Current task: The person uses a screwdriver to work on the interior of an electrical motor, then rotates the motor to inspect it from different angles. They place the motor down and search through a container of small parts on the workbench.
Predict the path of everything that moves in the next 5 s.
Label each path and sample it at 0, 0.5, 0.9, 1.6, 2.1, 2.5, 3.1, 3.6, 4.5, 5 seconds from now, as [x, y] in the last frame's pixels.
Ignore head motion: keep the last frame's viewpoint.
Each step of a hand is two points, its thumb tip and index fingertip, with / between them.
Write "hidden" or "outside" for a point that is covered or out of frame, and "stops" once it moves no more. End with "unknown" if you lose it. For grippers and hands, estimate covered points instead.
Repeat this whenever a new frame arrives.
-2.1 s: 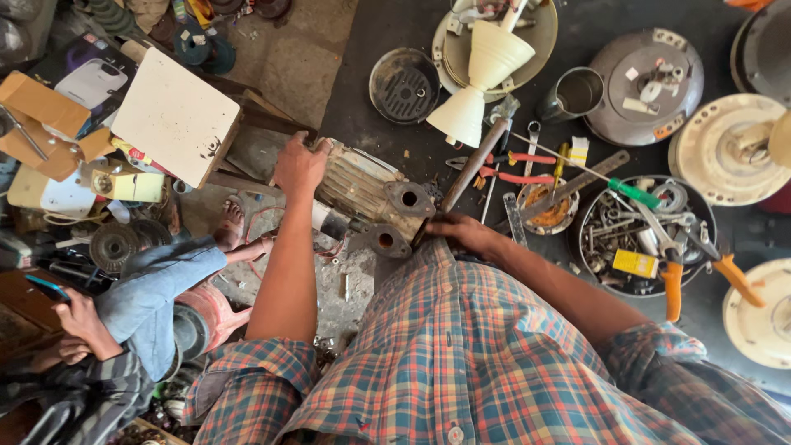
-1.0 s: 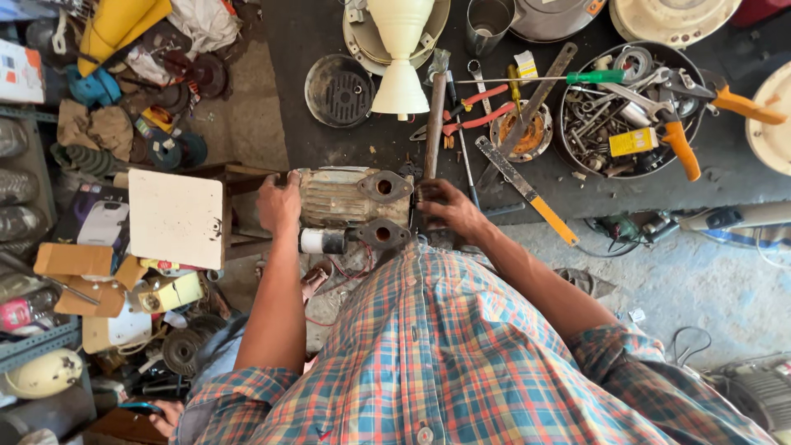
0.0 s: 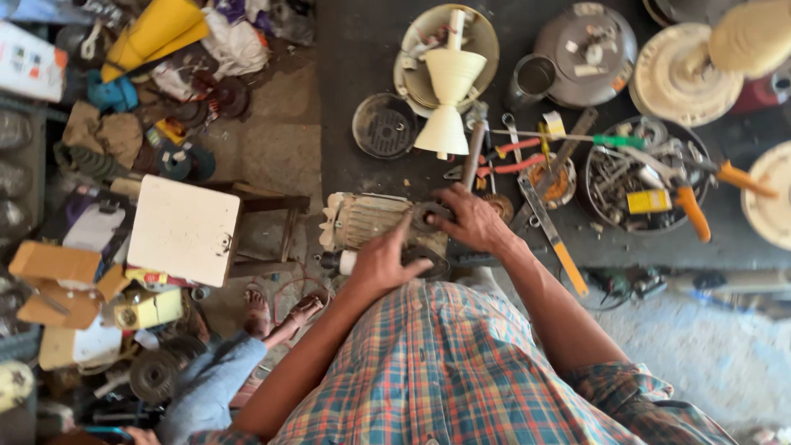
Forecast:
teal electric pump motor: [381, 227] [370, 233] [388, 240] [410, 227] [395, 213] [387, 200] [385, 183] [372, 172] stops
small yellow box: [648, 201] [648, 201] [648, 201] [648, 201] [648, 201] [648, 201] [648, 201] [704, 168] hidden hidden
left hand: [433, 264]/[407, 203] [440, 276]/[413, 203] [422, 284]/[389, 197] [381, 244]/[351, 177] [358, 233]/[337, 180] [353, 220]/[330, 166] [351, 197]/[334, 160] [328, 185]/[306, 166] [352, 184]/[293, 178] [353, 185]/[288, 179]
right hand: [433, 220]/[438, 196] [419, 220]/[410, 203] [431, 216]/[414, 209] [389, 182]/[396, 176] [334, 165]/[360, 161] [521, 175]/[533, 170] [623, 235]/[624, 231] [717, 180]/[716, 157] [680, 204]/[681, 186] [755, 160]/[743, 155]

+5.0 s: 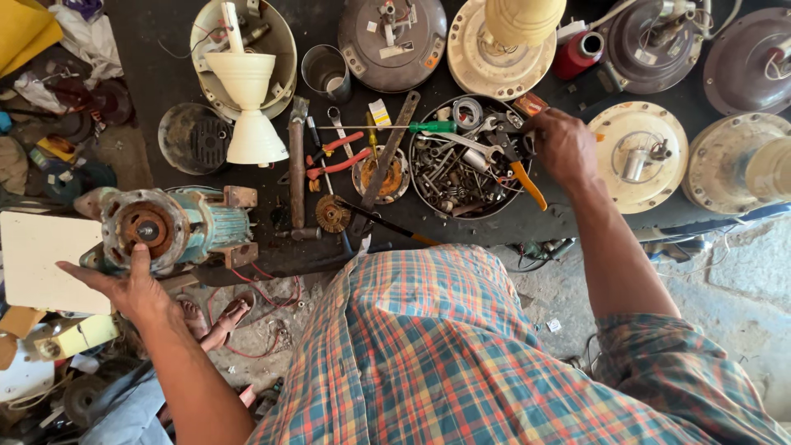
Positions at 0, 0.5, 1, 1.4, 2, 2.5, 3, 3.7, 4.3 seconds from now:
right hand: [539, 131]/[528, 127] [423, 177]/[418, 148] [483, 159]/[473, 148] [436, 173]/[432, 159] [448, 165]/[447, 157] [453, 156]/[450, 148] [445, 156]/[439, 134] [450, 170]/[446, 154] [445, 180]/[443, 148]

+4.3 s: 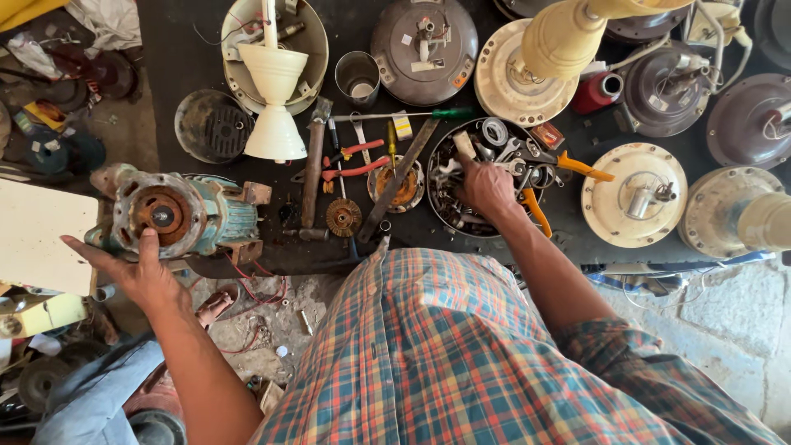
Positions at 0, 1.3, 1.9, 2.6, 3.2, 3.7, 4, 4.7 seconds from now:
teal electric pump motor: [177, 215] [182, 220] [184, 220] [185, 220] [185, 218] [180, 221] [183, 223] [185, 239]
cream fan downrod with two cone canopies: [274, 105] [274, 105] [274, 105] [274, 105] [274, 105] [274, 105] [274, 105] [264, 127]
silver open-ended spanner: [507, 152] [507, 152] [478, 194] [458, 181] [480, 211] stops
left hand: [156, 234]/[69, 239] [164, 238]/[72, 244] [162, 240]/[71, 246] [163, 240]/[75, 246] [164, 242]/[79, 243] [162, 248]/[74, 250] [166, 245]/[78, 250] [167, 255]/[78, 267]
right hand: [461, 188]/[463, 157] [493, 161]/[490, 155] [503, 170]/[499, 164] [468, 194]/[462, 183] [498, 148]/[501, 145] [489, 173]/[494, 165] [498, 161]/[500, 156] [274, 178]/[261, 139]

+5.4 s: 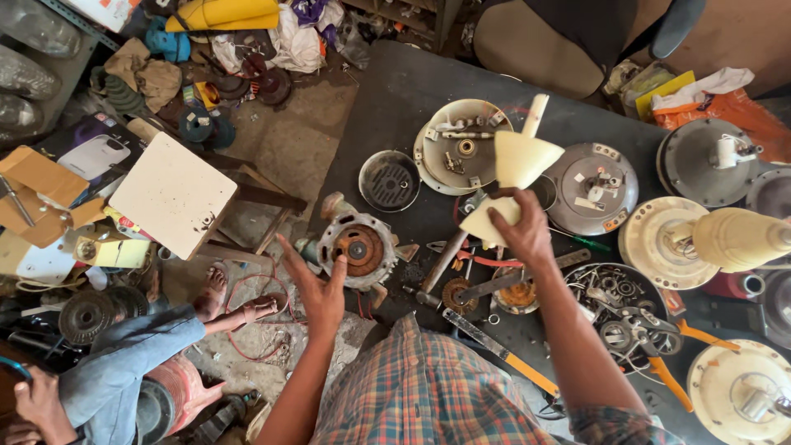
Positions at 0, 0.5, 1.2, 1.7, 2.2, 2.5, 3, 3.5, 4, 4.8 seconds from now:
cream fan downrod with two cone canopies: [510, 189] [472, 177] [415, 175] [421, 172] [420, 176] [413, 173] [416, 162] stops
cream bowl-shaped fan cover holding parts: [466, 145] [466, 145] [466, 145] [466, 145] [466, 145] [466, 145] [466, 145] [471, 152] [494, 106] [470, 140]
right hand: [488, 212]/[495, 197] [453, 204]/[456, 185] [409, 201]/[405, 182] [416, 210]/[414, 181] [417, 203]/[417, 182] [410, 200]/[409, 179] [464, 199]/[471, 189] [473, 186]/[483, 186] [501, 148]/[511, 142] [478, 177]/[486, 172]

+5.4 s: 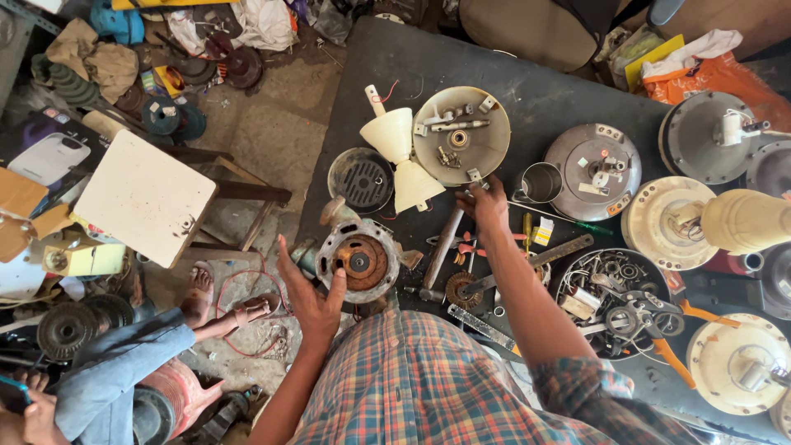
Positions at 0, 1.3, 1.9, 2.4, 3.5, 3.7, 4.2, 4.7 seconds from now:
teal electric pump motor: [358, 260] [357, 235] [395, 219] stops
orange-handled metal snips: [669, 321] [669, 321] [697, 316] [725, 319] [744, 315] stops
cream bowl-shaped fan cover holding parts: [461, 133] [477, 110] stops
silver open-ended spanner: [596, 328] [596, 328] [596, 328] [596, 328] [600, 306] [610, 286] [631, 249] [628, 255]
left hand: [341, 270]/[280, 239] [338, 248]/[276, 222] [405, 293]/[385, 260] [482, 305]/[477, 273] [465, 325]/[454, 297] [461, 328]/[451, 299] [454, 331]/[443, 303] [451, 333]/[440, 305]
right hand: [474, 186]/[485, 171] [550, 330]/[546, 316] [655, 340]/[685, 286] [692, 355]/[734, 309] [588, 324]/[595, 279] [597, 296]/[602, 264] [617, 255]/[627, 239] [627, 299]/[630, 278]

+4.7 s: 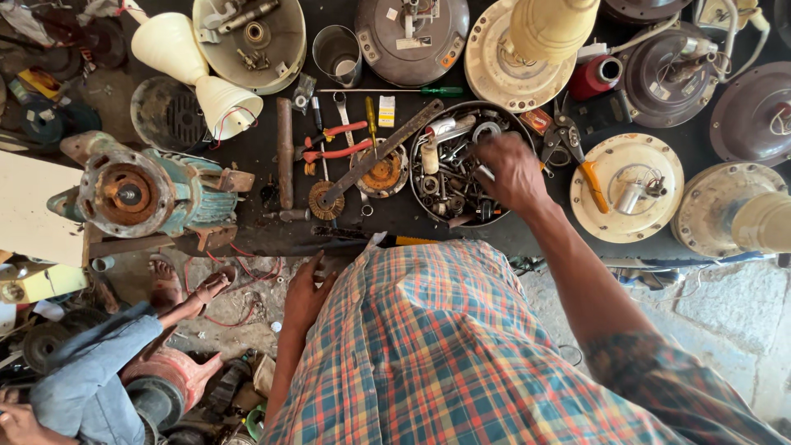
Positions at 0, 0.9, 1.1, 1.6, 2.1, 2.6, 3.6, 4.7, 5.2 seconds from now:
small metal ring: hidden hidden hidden hidden hidden hidden [490, 184] [471, 212] [475, 195]
left hand: [336, 275]/[321, 253] [335, 279]/[320, 256] [335, 278]/[322, 255] [337, 276]/[322, 254] [336, 276]/[321, 255] [337, 278]/[322, 255] [336, 280]/[322, 259] [336, 281]/[322, 260] [350, 257]/[339, 233]
right hand: [476, 176]/[471, 153] [479, 159]/[475, 149] [483, 164]/[480, 146] [467, 215]/[455, 208] [491, 196]/[490, 190] [504, 192]/[491, 182] [497, 181]/[486, 175] [476, 208]/[473, 201] [485, 192]/[480, 188]

